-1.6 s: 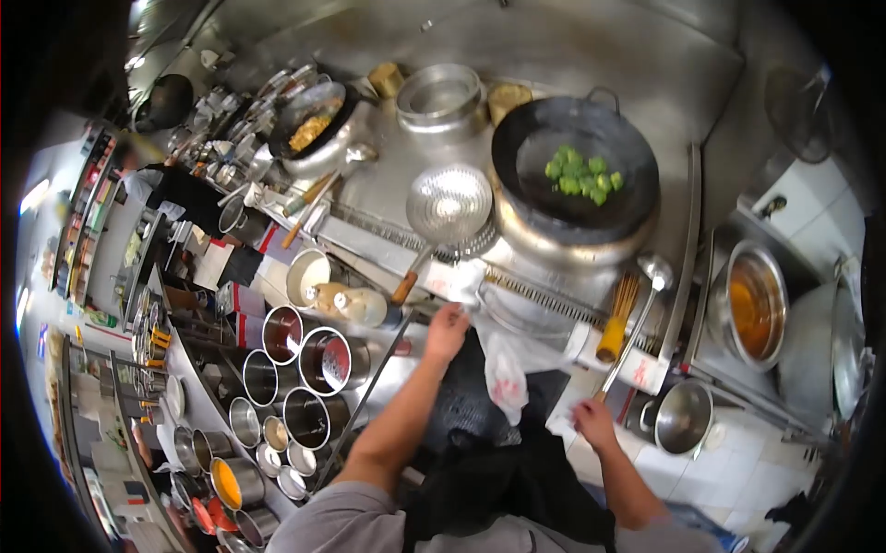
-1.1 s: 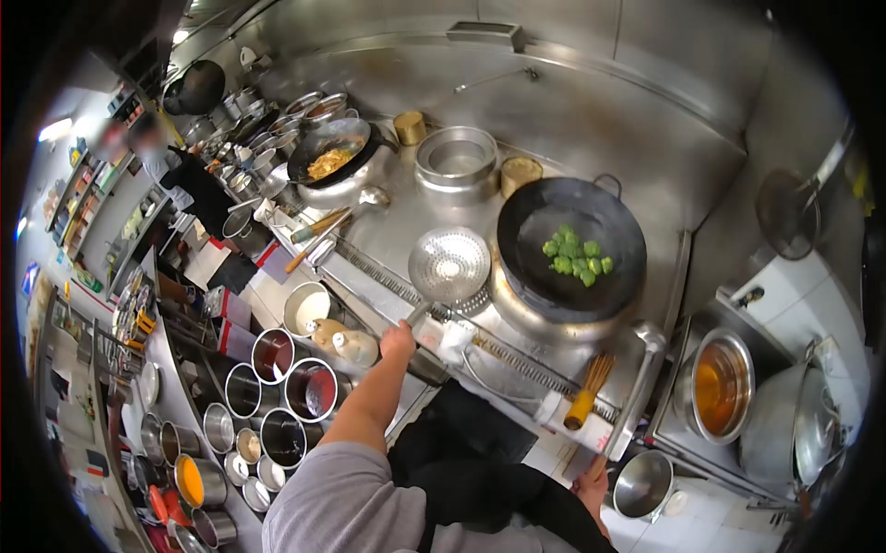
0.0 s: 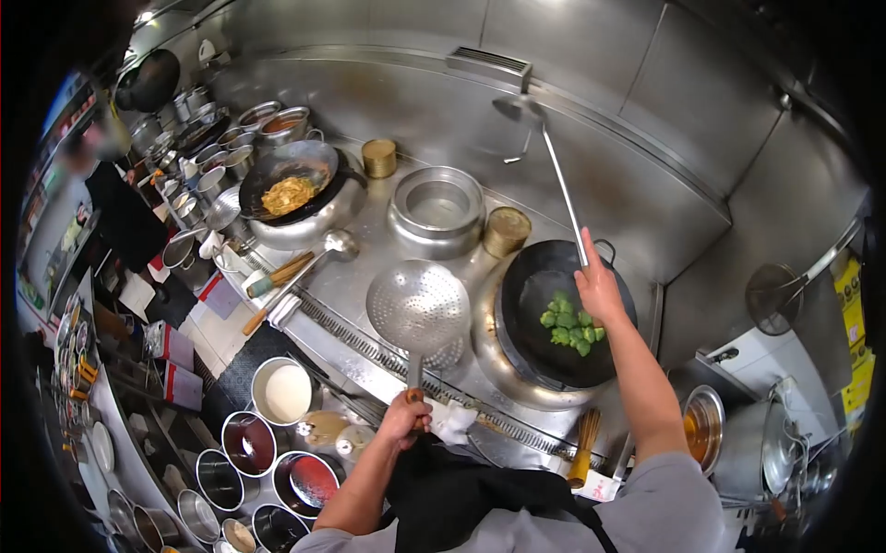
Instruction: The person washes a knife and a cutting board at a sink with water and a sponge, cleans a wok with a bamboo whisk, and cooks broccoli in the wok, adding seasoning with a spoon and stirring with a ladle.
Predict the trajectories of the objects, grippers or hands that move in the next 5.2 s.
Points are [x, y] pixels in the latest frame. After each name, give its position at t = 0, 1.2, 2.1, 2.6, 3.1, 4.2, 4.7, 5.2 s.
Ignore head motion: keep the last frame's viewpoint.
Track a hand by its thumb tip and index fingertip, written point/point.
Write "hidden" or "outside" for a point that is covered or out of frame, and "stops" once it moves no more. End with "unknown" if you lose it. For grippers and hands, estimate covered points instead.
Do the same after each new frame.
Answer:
perforated steel skimmer with wooden handle: [418, 311] [416, 319] [428, 279] [401, 265] [401, 281] [440, 344] stops
long steel ladle with wooden grip: [552, 166] [432, 213] [449, 316] [473, 281] [498, 312] [621, 446] [613, 455] [613, 455]
white hand towel: [498, 468] [498, 468] [498, 468] [498, 468] [498, 468] [498, 468] [476, 473] [476, 501]
left hand: [430, 407]/[424, 402] [435, 416]/[426, 407] [447, 339]/[443, 339] [422, 364]/[397, 336] [411, 366]/[388, 340] [465, 473]/[446, 453] [448, 503]/[443, 489] [454, 497]/[450, 487]
right hand: [581, 280]/[587, 235] [434, 234]/[435, 229] [475, 352]/[468, 333] [475, 353]/[488, 319] [512, 397]/[522, 361] [605, 517]/[619, 500] [544, 539]/[550, 522] [469, 512]/[459, 505]

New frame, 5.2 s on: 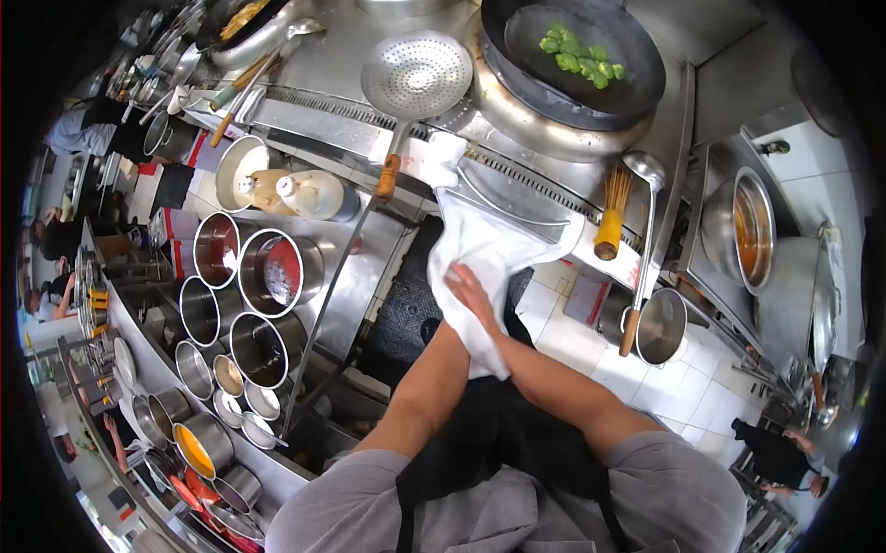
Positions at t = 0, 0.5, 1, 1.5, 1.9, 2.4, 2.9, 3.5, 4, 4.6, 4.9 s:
white hand towel: [478, 270] [468, 243] [493, 242] stops
small steel cup of white seasoning: hidden hidden outside outside outside [207, 456] [303, 342] [537, 171] [545, 146] [558, 146] [554, 156]
small metal spoon: hidden hidden hidden hidden outside [228, 431] [334, 331] [535, 193] [551, 177] [550, 168] [546, 183]
left hand: [454, 270]/[447, 254] [468, 249]/[485, 243] [365, 470]/[346, 462] outside outside [228, 494]/[215, 497] [303, 405]/[285, 401] [527, 214]/[534, 193] [543, 180]/[549, 161] [556, 178]/[559, 159] [551, 190]/[555, 171]
right hand: [464, 279]/[453, 271] [477, 243]/[460, 234] [466, 248]/[458, 246] [423, 282]/[414, 279] [332, 400]/[327, 393] [205, 483]/[197, 482] [336, 345]/[343, 335] [589, 173]/[593, 175] [607, 156]/[609, 162] [602, 153]/[603, 156] [588, 170]/[588, 172]

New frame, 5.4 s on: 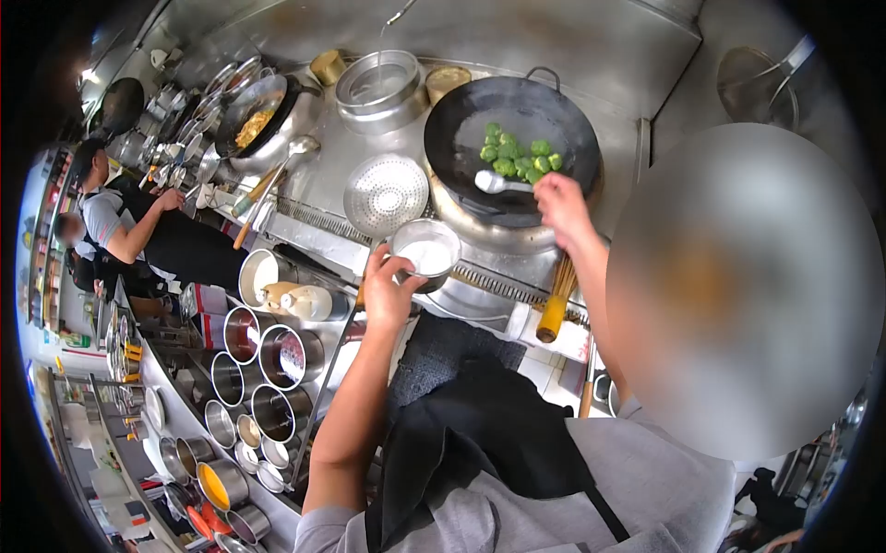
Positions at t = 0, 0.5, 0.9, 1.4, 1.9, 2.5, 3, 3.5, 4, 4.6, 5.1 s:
white hand towel: [465, 331] [465, 331] [465, 331] [465, 331] [465, 331] [465, 331] [451, 340] [427, 350] [460, 327] [468, 323] [468, 323]
small steel cup of white seasoning: [425, 253] [343, 350] [315, 452] outside outside hidden hidden hidden hidden hidden hidden
small metal spoon: [504, 184] [499, 191] [340, 401] hidden hidden hidden hidden hidden hidden hidden hidden
left hand: [419, 282]/[408, 270] [357, 382]/[342, 376] [345, 460]/[329, 461] outside outside [306, 498]/[294, 485] [414, 385]/[412, 369] [419, 336]/[425, 328] [431, 389]/[423, 370] [393, 359]/[390, 346] [503, 213]/[496, 209]
right hand: [536, 187]/[535, 194] [539, 195]/[539, 202] [340, 390]/[348, 387] [351, 416]/[349, 409] [384, 424]/[387, 421] [527, 410]/[536, 395] [440, 394]/[447, 393] [418, 314]/[414, 327] [460, 369]/[454, 364] [562, 379]/[561, 368] [545, 462]/[551, 453]

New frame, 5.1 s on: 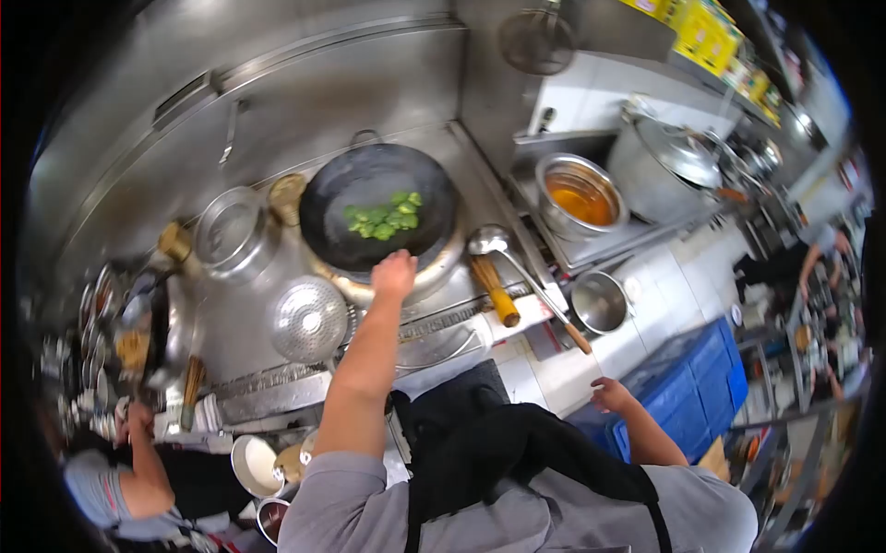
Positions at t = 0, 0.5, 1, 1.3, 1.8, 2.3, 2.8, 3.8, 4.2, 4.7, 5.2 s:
left hand: [414, 258]/[406, 260] [422, 257]/[413, 261] [435, 390]/[430, 375] [424, 541]/[424, 543] [439, 470]/[426, 460] [454, 384]/[438, 354] [457, 387]/[437, 354] unknown
right hand: [595, 395]/[592, 387] [588, 480]/[582, 483] [625, 418]/[622, 420] [613, 436]/[606, 435] [609, 378]/[601, 369] [625, 424]/[619, 421] [621, 419]/[614, 412] [619, 417]/[613, 412] [619, 422]/[613, 415] [621, 421]/[615, 414] [613, 418]/[607, 412]

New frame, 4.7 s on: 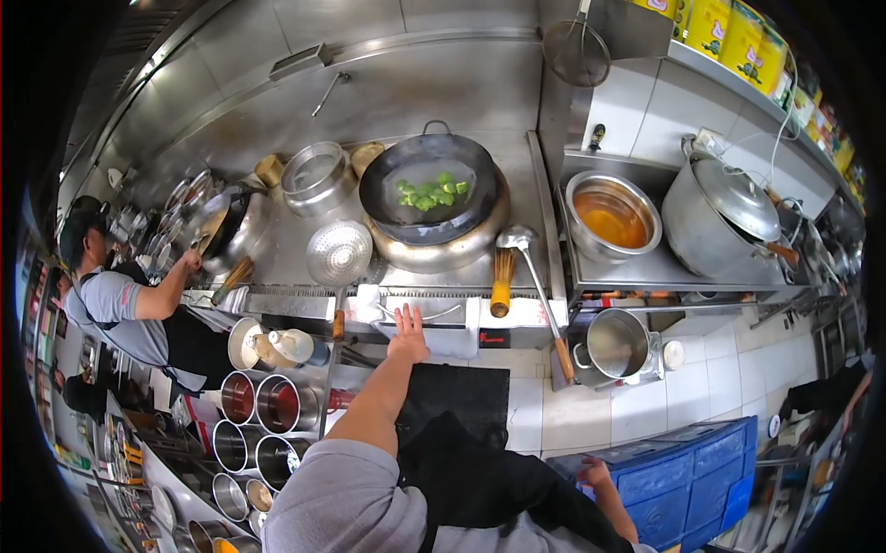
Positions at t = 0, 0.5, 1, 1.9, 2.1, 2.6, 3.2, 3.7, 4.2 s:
left hand: [424, 348]/[414, 307] [429, 352]/[420, 314] [430, 357]/[421, 317] [435, 359]/[418, 316] [430, 350]/[415, 315] [359, 484]/[353, 472] [360, 437]/[351, 427] [360, 431]/[356, 424] [353, 432]/[352, 424]
right hand: [582, 473]/[581, 463] [578, 467]/[576, 457] [586, 472]/[584, 463] [586, 465]/[583, 463] [585, 453]/[583, 444] [594, 467]/[589, 467] [598, 434]/[595, 423] [576, 440]/[578, 429] [557, 358]/[570, 348]

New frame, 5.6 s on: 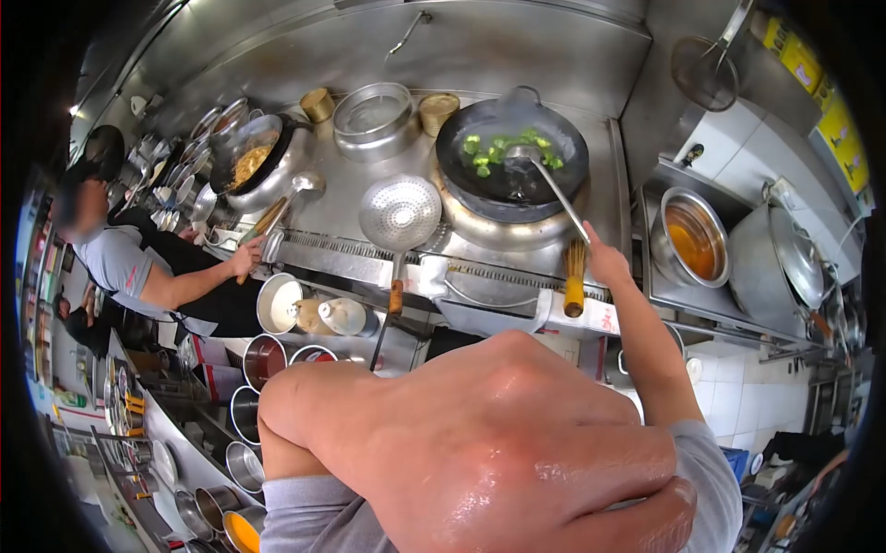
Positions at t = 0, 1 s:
long steel ladle with wooden grip: [552, 185] [530, 180]
left hand: [613, 539]/[661, 489] [386, 401]/[387, 397]
right hand: [593, 257]/[587, 221] [535, 218]/[543, 206]

